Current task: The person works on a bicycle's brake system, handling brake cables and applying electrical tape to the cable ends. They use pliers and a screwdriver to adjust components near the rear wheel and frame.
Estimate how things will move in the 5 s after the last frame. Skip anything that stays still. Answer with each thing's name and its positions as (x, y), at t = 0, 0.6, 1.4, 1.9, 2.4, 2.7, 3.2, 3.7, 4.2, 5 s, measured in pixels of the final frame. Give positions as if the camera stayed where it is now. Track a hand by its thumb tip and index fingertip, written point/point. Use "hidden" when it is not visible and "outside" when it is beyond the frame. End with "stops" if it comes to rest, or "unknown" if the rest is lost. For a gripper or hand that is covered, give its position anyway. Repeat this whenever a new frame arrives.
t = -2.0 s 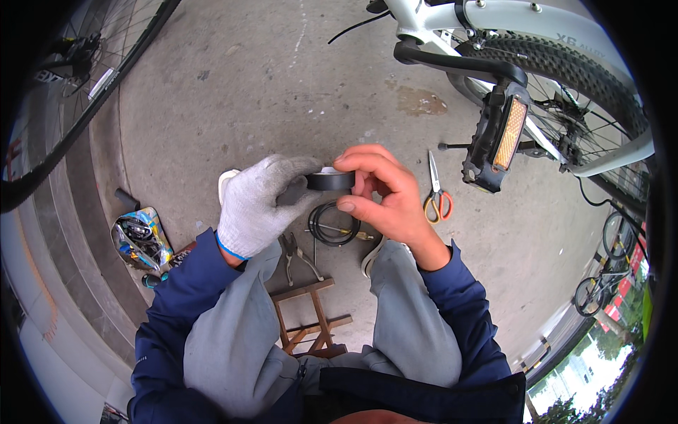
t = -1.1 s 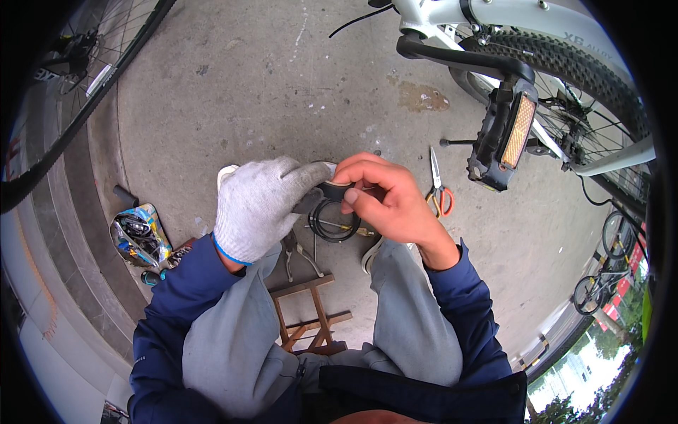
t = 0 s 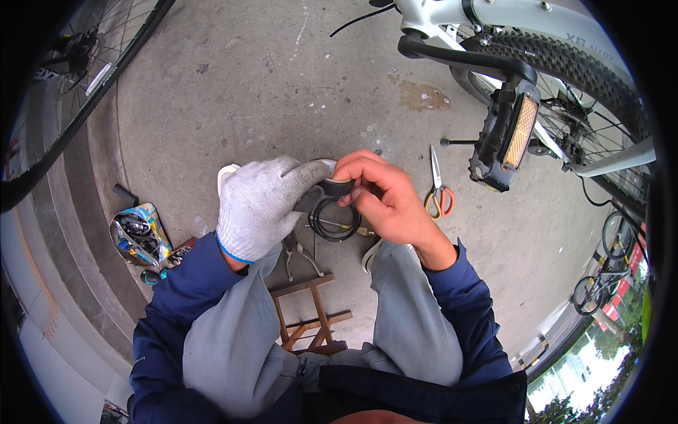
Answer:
roll of black electrical tape: (335, 181) (333, 179) (331, 170) (317, 163) (322, 165) (331, 170) (335, 179) (387, 155) (401, 165) (409, 172)
spare white work glove with blue cuff: hidden hidden hidden hidden hidden hidden (297, 228) (254, 134) (289, 68) (339, 110)
short black cable housing end: (358, 19) (358, 19) (358, 19) (358, 19) (358, 19) (358, 19) (358, 19) (358, 19) (367, 24) (387, 57)
left hand: (302, 202)/(326, 164) (304, 196)/(325, 164) (306, 190)/(314, 163) (309, 188)/(308, 169) (311, 192)/(309, 169) (312, 185)/(311, 158) (320, 189)/(314, 168) (274, 80)/(270, 71) (350, 38)/(347, 26) (376, 60)/(374, 69)
right hand: (352, 195)/(337, 182) (349, 197)/(337, 181) (350, 187)/(342, 164) (346, 172)/(349, 165) (348, 174)/(351, 170) (358, 172)/(354, 175) (354, 195)/(341, 171) (393, 168)/(397, 155) (402, 179)/(408, 170) (402, 188)/(406, 179)

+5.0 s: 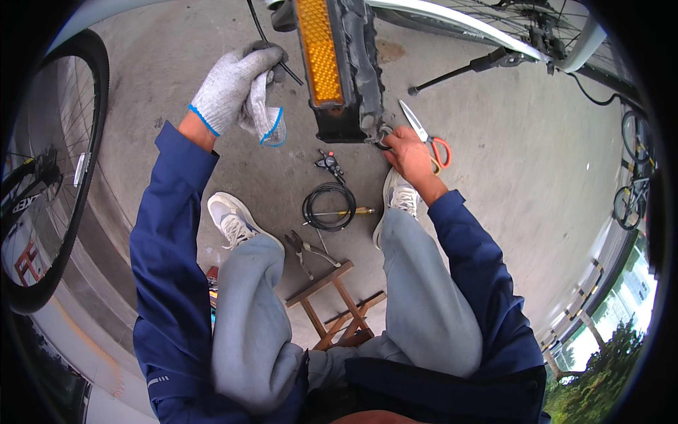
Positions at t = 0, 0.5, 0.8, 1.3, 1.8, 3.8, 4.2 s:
long black brake hose with brake unit: (329, 206) (329, 206) (329, 206) (324, 205) (335, 196) (327, 210) (353, 355)
spare white work glove with blue cuff: (265, 112) (259, 111) (261, 112) (265, 112) (253, 115) (253, 115) (228, 288)
short black cable housing end: (267, 45) (270, 52) (272, 56) (281, 65) (265, 63) (258, 26) (254, 30)
left hand: (272, 50)/(284, 56) (264, 53)/(277, 60) (273, 54)/(278, 57) (277, 53)/(281, 59) (265, 60)/(269, 71) (254, 63)/(252, 58) (218, 253)/(226, 212)
right hand: (387, 154)/(388, 144) (376, 170)/(376, 163) (351, 212)/(349, 204) (332, 228)/(332, 214) (350, 226)/(353, 218) (370, 253)/(350, 231) (434, 359)/(394, 341)

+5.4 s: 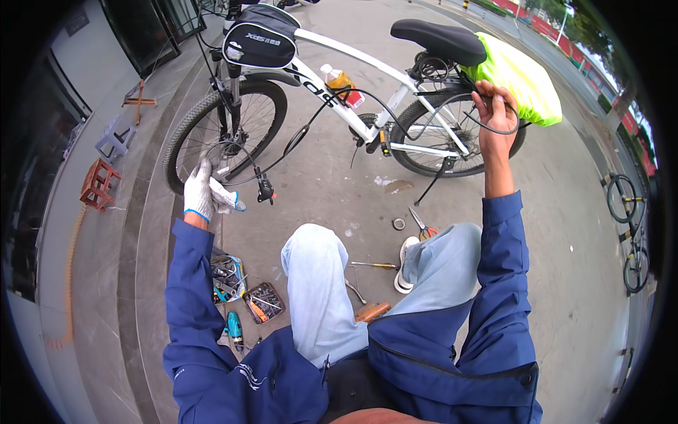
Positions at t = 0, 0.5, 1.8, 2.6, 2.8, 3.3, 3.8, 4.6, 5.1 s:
long black brake hose with brake unit: (344, 93) (319, 227) (308, 153) (339, 243) (336, 247) (334, 255) (340, 248) (311, 204) (318, 202)
spare white work glove with blue cuff: (226, 196) (190, 216) (203, 250) (231, 272) (248, 275) (264, 276) (261, 271) (181, 244) (173, 239)
left hand: (205, 157)/(215, 162) (156, 203)/(164, 200) (183, 221)/(184, 223) (225, 237)/(220, 237) (246, 244)/(243, 243) (272, 249)/(268, 243) (258, 244)/(258, 243) (140, 208)/(148, 208) (124, 200)/(137, 192)
right hand: (498, 94)/(493, 85) (525, 119)/(518, 106) (503, 109)/(495, 110) (467, 128)/(452, 124) (459, 133)/(444, 129) (443, 134)/(428, 136) (476, 115)/(465, 118) (506, 108)/(503, 121) (503, 126)/(501, 141)

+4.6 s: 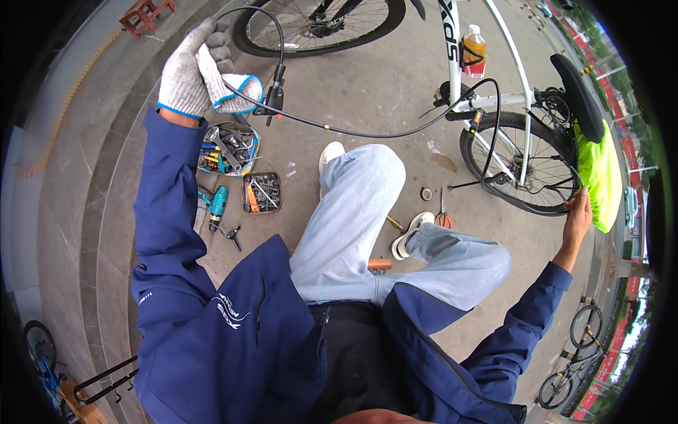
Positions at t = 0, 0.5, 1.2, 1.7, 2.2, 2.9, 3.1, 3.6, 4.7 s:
long black brake hose with brake unit: (408, 132) (418, 135) (389, 154) (371, 152) (369, 155) (379, 144) (389, 146) (397, 140) (378, 143)
spare white work glove with blue cuff: (231, 89) (228, 77) (284, 108) (297, 139) (302, 154) (331, 141) (350, 139) (357, 137) (274, 129)
left hand: (205, 26)/(215, 30) (195, 4)/(218, 2) (295, 75)/(292, 77) (307, 134)/(303, 129) (317, 138)/(310, 137) (335, 114)/(334, 120) (349, 107)/(349, 113) (356, 106)/(355, 112) (273, 101)/(271, 107)
right hand: (585, 189)/(575, 194) (571, 197)/(561, 205) (514, 182)/(508, 180) (448, 166)/(442, 161) (430, 163)/(423, 160) (408, 174)/(409, 174) (399, 174)/(400, 171) (416, 167)/(413, 167) (504, 242)/(501, 238)

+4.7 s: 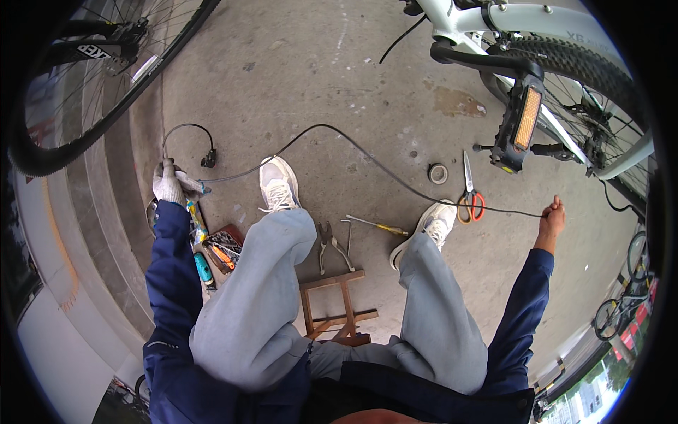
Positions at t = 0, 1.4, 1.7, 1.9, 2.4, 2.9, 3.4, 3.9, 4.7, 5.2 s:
long black brake hose with brake unit: (328, 127) (333, 177) (335, 167) (325, 140) (256, 178) (184, 171) (202, 172) (205, 169) (221, 164) (222, 207)
spare white work glove with blue cuff: (192, 184) (178, 193) (180, 193) (185, 192) (188, 193) (203, 213) (207, 212) (223, 200) (204, 197) (225, 279)
left hand: (168, 159)/(173, 162) (151, 172)/(159, 174) (156, 171)/(164, 175) (158, 169)/(165, 175) (164, 171)/(170, 176) (178, 187)/(180, 189) (201, 180)/(192, 178) (208, 164)/(202, 170) (198, 165)/(201, 169) (174, 239)/(185, 216)
right hand: (561, 204)/(557, 196) (556, 230)/(554, 224) (566, 221)/(566, 215) (569, 200)/(568, 194) (573, 178)/(570, 170) (490, 179)/(486, 174) (452, 196)/(449, 194) (433, 202)/(430, 200) (422, 214)/(420, 212) (391, 252)/(377, 222)

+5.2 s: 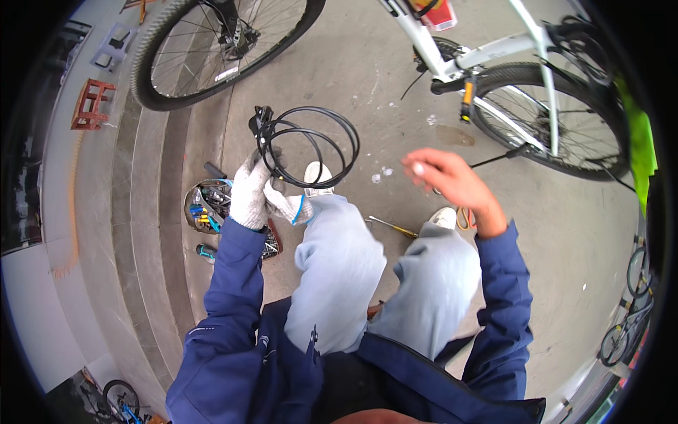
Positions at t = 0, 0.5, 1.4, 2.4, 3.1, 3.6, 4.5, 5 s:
long black brake hose with brake unit: (309, 146) (248, 184) (235, 206) (233, 267) (244, 257) (303, 269) (352, 246) (344, 245)
spare white work glove with blue cuff: (289, 206) (270, 257) (283, 276) (157, 212) (184, 253) (241, 316) (159, 208) (30, 155)
left hand: (268, 157)/(275, 152) (222, 211)/(233, 197) (236, 240)/(255, 246) (116, 209)/(129, 201) (148, 229)/(151, 227) (216, 272)/(224, 276) (130, 197)/(139, 196) unknown
right hand: (416, 167)/(405, 163) (287, 176)/(282, 161) (467, 143)/(416, 83) unknown

